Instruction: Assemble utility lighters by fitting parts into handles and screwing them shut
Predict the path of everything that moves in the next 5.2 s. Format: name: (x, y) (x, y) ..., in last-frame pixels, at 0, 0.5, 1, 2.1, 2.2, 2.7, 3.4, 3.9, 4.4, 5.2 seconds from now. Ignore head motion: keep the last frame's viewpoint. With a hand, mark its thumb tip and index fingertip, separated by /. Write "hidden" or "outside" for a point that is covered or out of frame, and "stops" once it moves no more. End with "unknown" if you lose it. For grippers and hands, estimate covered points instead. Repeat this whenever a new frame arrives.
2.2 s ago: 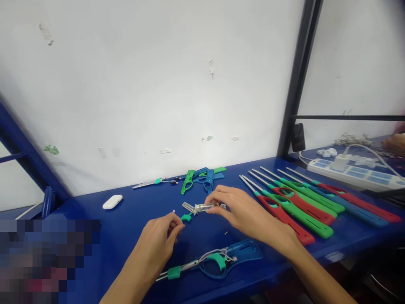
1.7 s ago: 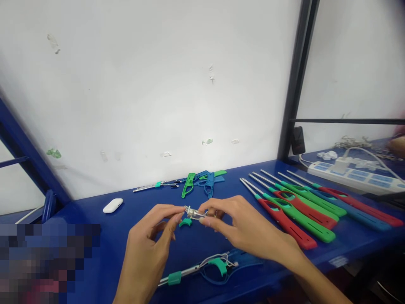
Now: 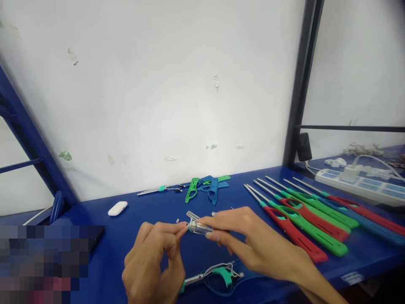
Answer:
clear fuel tank: (201, 229) (202, 237) (213, 226) (234, 216) (237, 220) (254, 255) (243, 239) (236, 245) stops
blue lighter body with metal nozzle: (204, 275) (204, 275) (204, 275) (204, 275) (204, 275) (214, 281) (212, 275) stops
tiny white plastic part: (188, 225) (190, 236) (202, 224) hidden hidden hidden hidden hidden hidden hidden
left hand: (177, 227)/(176, 257) (171, 244)/(181, 276) unknown
right hand: (206, 237)/(191, 234) (210, 240)/(192, 234) (219, 224)/(208, 231) (221, 240)/(238, 231) (229, 240)/(243, 235) (236, 257)/(240, 264) (241, 248)/(240, 242) (237, 245)/(230, 242) (237, 245)/(228, 238) (243, 246)/(227, 242)

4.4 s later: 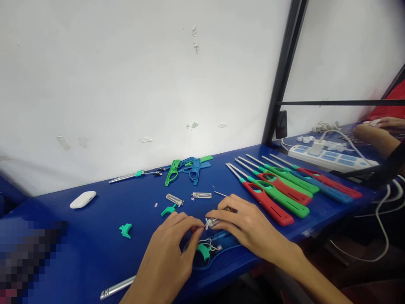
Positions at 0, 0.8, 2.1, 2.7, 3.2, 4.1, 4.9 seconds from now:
clear fuel tank: (215, 222) (215, 224) (218, 225) (228, 227) (229, 233) (232, 239) (233, 241)
left hand: (198, 227)/(205, 233) (198, 228)/(207, 234) (201, 227)/(209, 236) (198, 248)/(206, 233) (194, 253)/(208, 238) (186, 258)/(218, 241) (191, 254)/(219, 245)
right hand: (215, 223)/(206, 217) (220, 224)/(205, 222) (221, 226)/(208, 222) (224, 231)/(215, 226) (229, 236)/(216, 231) (232, 242)/(215, 238) (234, 244)/(221, 242)

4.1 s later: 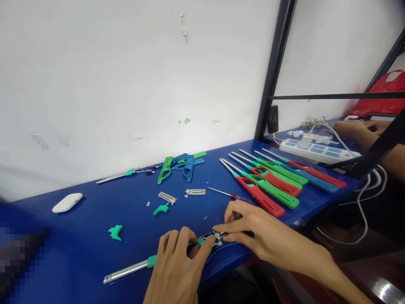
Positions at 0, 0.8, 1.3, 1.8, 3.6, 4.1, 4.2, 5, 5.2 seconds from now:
blue lighter body with metal nozzle: (187, 251) (188, 250) (186, 250) (185, 250) (181, 250) (180, 252) stops
blue handle cover half: (188, 168) (188, 168) (188, 168) (188, 168) (203, 147) (216, 218) (213, 226) (218, 231) (217, 231)
right hand: (225, 238)/(209, 234) (227, 239)/(215, 238) (234, 243)/(213, 236) (230, 239)/(218, 238) (203, 147)/(187, 134) (210, 214)/(198, 216) (206, 221)/(198, 227) (226, 245)/(209, 220) (223, 241)/(208, 222)

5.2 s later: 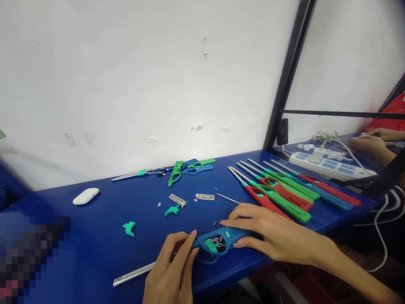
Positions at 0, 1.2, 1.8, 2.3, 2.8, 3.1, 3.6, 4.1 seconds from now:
blue handle cover half: (227, 236) (225, 246) (221, 244) (220, 242) (219, 243) (219, 243) (219, 244) (223, 247)
left hand: (193, 248)/(198, 231) (187, 255)/(192, 242) (185, 246)/(193, 240) (183, 247)/(193, 239) (184, 247)/(192, 239) (182, 249)/(191, 239) (182, 253)/(192, 241) (183, 255)/(190, 234)
right hand: (233, 246)/(218, 226) (233, 260)/(221, 239) (228, 254)/(216, 235) (226, 254)/(212, 232) (225, 254)/(212, 231) (226, 251)/(212, 231) (225, 251)/(213, 233) (224, 256)/(219, 242)

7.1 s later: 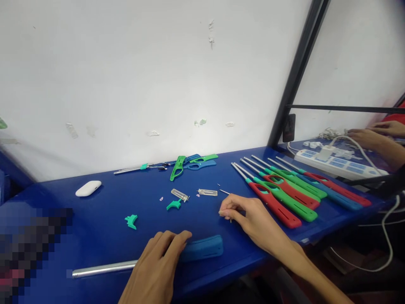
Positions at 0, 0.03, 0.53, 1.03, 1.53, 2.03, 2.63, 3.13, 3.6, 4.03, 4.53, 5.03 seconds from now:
small screwdriver with red and purple handle: (240, 198) (240, 198) (240, 198) (240, 198) (240, 198) (240, 198) (240, 198) (240, 198) (240, 198) (240, 198) (250, 196) (223, 204)
tiny silver screw: (220, 214) (220, 214) (214, 222) (207, 230) (207, 234) (210, 229) (209, 231) (209, 230) (210, 231) stops
left hand: (174, 248)/(192, 234) (175, 247)/(193, 234) (193, 254)/(196, 234) stops
right hand: (221, 209)/(222, 216) (221, 209)/(220, 213) (214, 222)/(214, 225) (208, 229)/(209, 232) (207, 232)/(208, 236) (213, 225)/(209, 234) (218, 239)/(206, 242) (218, 239)/(208, 245) (217, 235)/(209, 244) (241, 201)/(235, 193) (254, 198)/(253, 189) (224, 201)/(220, 187)

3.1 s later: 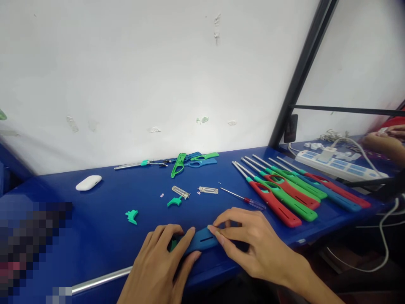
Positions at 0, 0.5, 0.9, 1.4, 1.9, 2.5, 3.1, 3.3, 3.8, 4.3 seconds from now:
small screwdriver with red and purple handle: (245, 199) (245, 199) (245, 199) (253, 194) (227, 200) (225, 204) (222, 208) (222, 209) (211, 210) (212, 215)
right hand: (219, 236)/(209, 241) (218, 231)/(209, 240) (242, 199)/(236, 192) (256, 196)/(255, 187) (227, 198)/(223, 184) (227, 199)/(221, 184) (225, 203)/(219, 186) (224, 206)/(216, 186) (213, 199)/(196, 180) (211, 210)/(195, 205)

